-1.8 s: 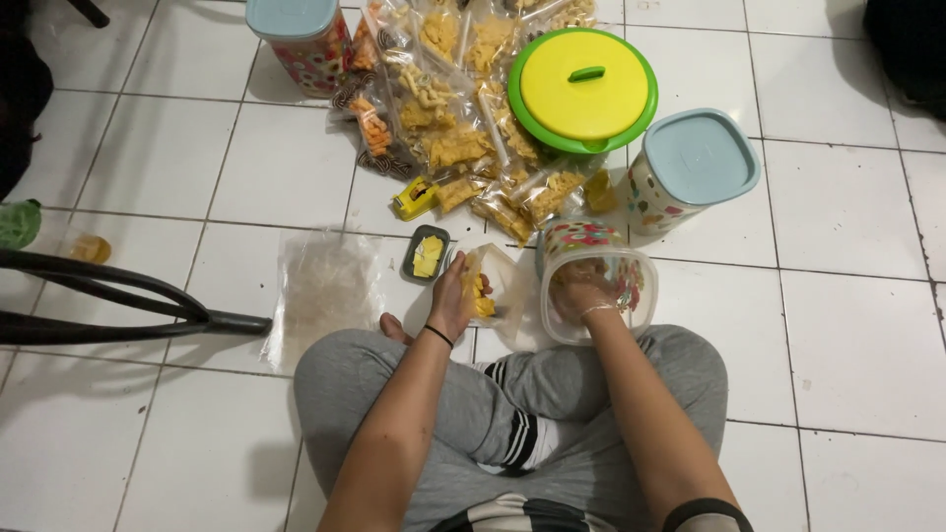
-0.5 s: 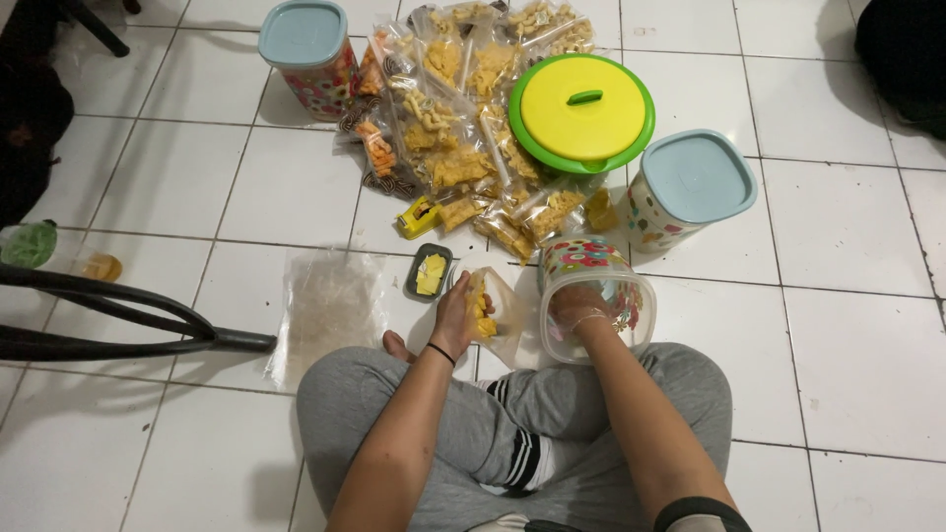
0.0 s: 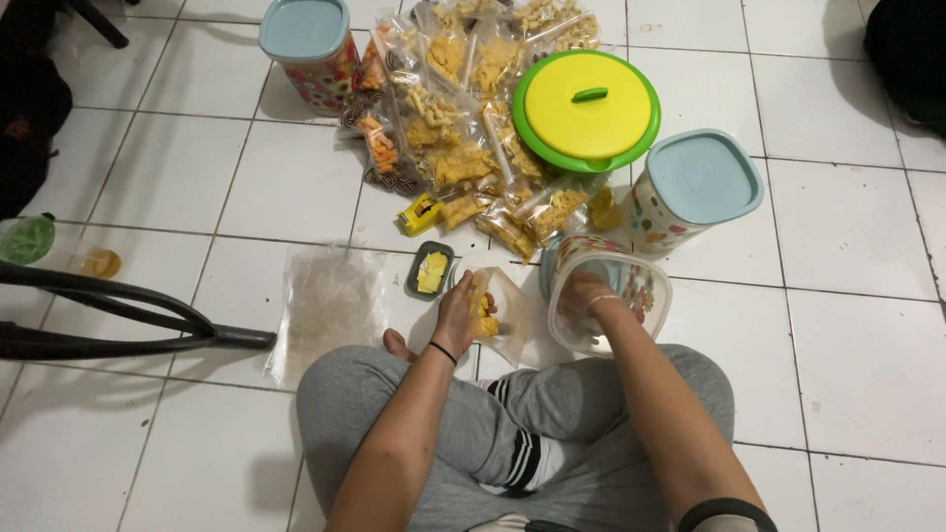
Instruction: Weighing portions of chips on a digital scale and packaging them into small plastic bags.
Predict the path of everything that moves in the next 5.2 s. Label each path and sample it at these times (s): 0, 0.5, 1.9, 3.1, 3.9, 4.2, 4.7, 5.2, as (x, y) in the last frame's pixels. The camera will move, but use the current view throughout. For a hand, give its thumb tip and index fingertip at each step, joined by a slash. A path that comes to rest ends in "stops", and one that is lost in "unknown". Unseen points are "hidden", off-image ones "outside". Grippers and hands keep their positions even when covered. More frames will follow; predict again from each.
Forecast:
open floral plastic container: (605, 294) (603, 289) (614, 249) (614, 249) (615, 295) (609, 303) (618, 293) (609, 252)
right hand: (561, 297)/(564, 302) (574, 273)/(580, 280) (516, 304)/(524, 315) (521, 262)/(513, 244) (566, 312)/(573, 288) (561, 308)/(568, 297) (581, 288)/(581, 288) (597, 249)/(590, 247)

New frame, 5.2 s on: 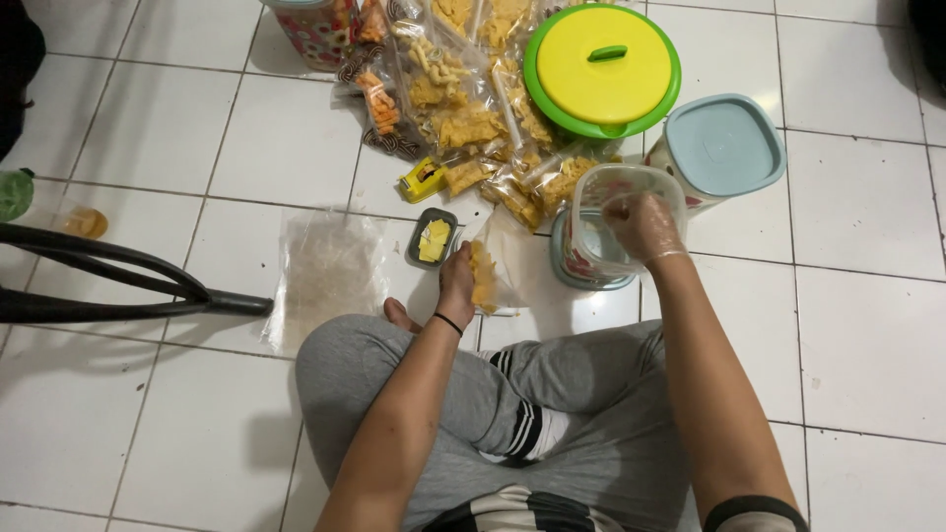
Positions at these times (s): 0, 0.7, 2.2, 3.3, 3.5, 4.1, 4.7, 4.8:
small clear plastic bag of chips: (498, 267) (489, 258) (480, 239) (484, 240) (476, 225) (376, 174) (403, 180) (403, 178)
left hand: (460, 243)/(470, 251) (450, 235)/(461, 240) (441, 231)/(441, 239) (456, 238)/(453, 245) (445, 223)/(437, 230) (323, 173)/(334, 180) (329, 168)/(343, 177) (331, 168)/(344, 177)
right hand: (610, 218)/(602, 215) (503, 237)/(506, 217) (539, 273)/(534, 259) (500, 224)/(518, 215) (488, 219)/(488, 210) (441, 182)/(432, 186) (422, 221)/(428, 214) (421, 212)/(425, 206)

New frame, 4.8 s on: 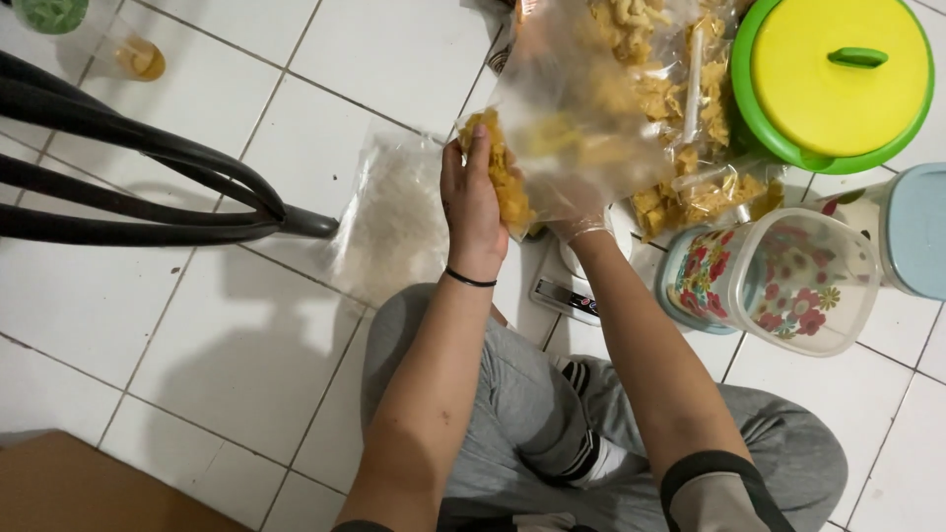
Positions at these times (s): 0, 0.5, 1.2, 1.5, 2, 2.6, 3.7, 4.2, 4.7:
small clear plastic bag of chips: (542, 145) (564, 156) (616, 248) (606, 255) (612, 255) (616, 255) (603, 270) stops
left hand: (476, 122)/(481, 132) (504, 129)/(503, 141) (568, 196)/(565, 199) (574, 201)/(562, 208) (583, 203)/(572, 208) (597, 209)/(576, 212) (605, 214)/(579, 217) (582, 206)/(580, 210) (611, 214)/(555, 216)
right hand: (537, 183)/(542, 176) (669, 166)/(683, 157) (689, 259)/(712, 253) (650, 270)/(661, 259) (649, 270)/(658, 255) (686, 264)/(728, 257) (649, 286)/(624, 264) (622, 284)/(625, 269) (592, 273)/(592, 261)

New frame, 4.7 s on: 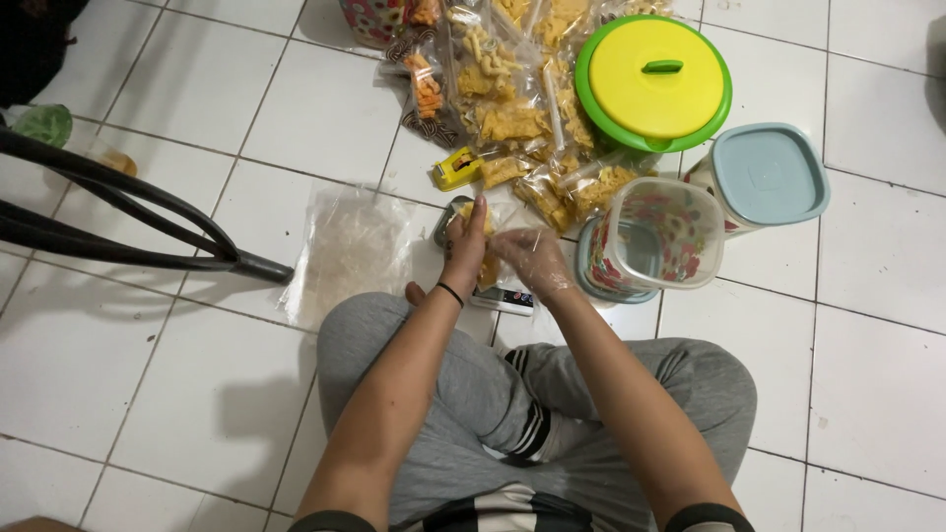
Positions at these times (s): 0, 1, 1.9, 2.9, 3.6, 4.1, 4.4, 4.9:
small clear plastic bag of chips: (495, 248) (496, 226) (538, 292) (543, 300) stops
left hand: (485, 193)/(461, 217) (449, 190)/(460, 212) (535, 262)/(535, 274) (524, 277)/(535, 274) (518, 269)/(533, 268) (528, 273)/(530, 271) (535, 285)/(537, 271) (533, 287)/(536, 274)
right hand: (490, 247)/(490, 240) (539, 243)/(557, 203) (564, 296)/(568, 267) (579, 289)/(580, 285) (589, 296)/(583, 284) (589, 294)/(586, 283) (565, 304)/(578, 274) (554, 309)/(571, 275)

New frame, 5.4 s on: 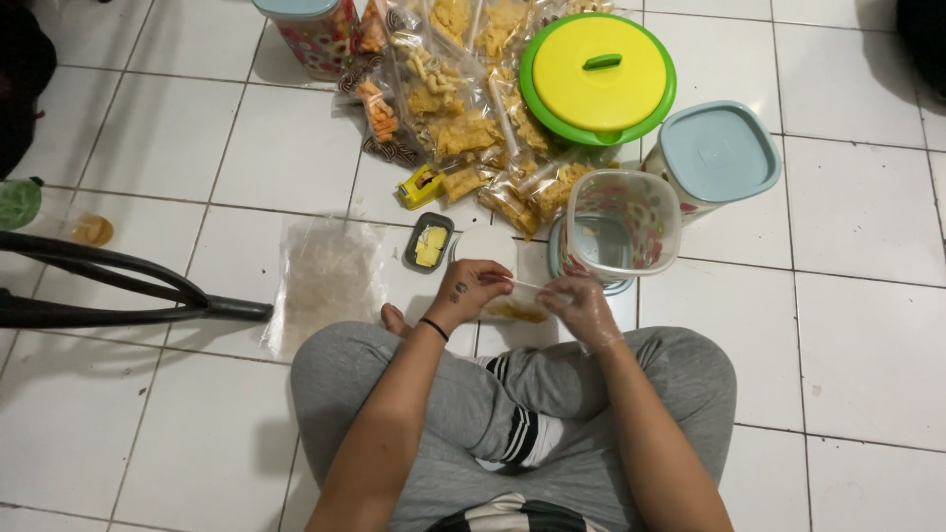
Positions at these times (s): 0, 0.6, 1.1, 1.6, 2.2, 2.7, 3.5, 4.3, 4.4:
left hand: (508, 291)/(510, 277) (490, 265)/(500, 260) (492, 280)/(497, 270) (496, 277)/(503, 271) (495, 279)/(498, 266) (489, 269)/(496, 261) stops
right hand: (540, 302)/(542, 296) (560, 282)/(554, 270) stops

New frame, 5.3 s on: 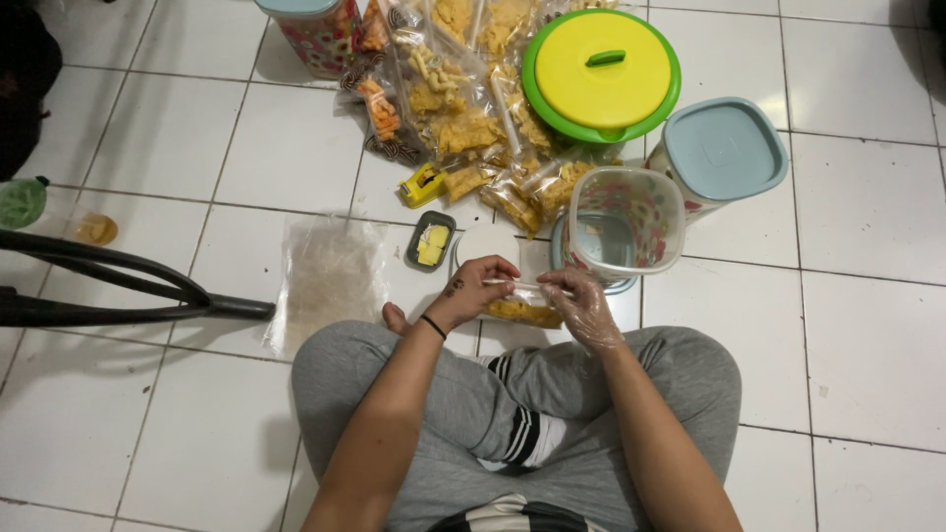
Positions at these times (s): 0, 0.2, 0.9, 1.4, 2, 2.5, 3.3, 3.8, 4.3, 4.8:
small clear plastic bag of chips: (522, 304) (522, 305) (518, 299) (517, 296) (511, 301) (486, 272) stops
left hand: (511, 289)/(517, 275) (510, 291)/(515, 278) (497, 279)/(505, 268) (490, 281)/(501, 268) (500, 287)/(502, 273) (443, 237)/(449, 235) (409, 181)/(405, 178) (411, 188)/(412, 190) (393, 189)/(396, 192) (402, 196)/(400, 195)
right hand: (546, 287)/(540, 279) (539, 293)/(538, 286) (554, 289)/(553, 275) (558, 288)/(550, 280) (535, 297)/(535, 292) (509, 258)/(510, 260) (495, 261)/(495, 265) stops

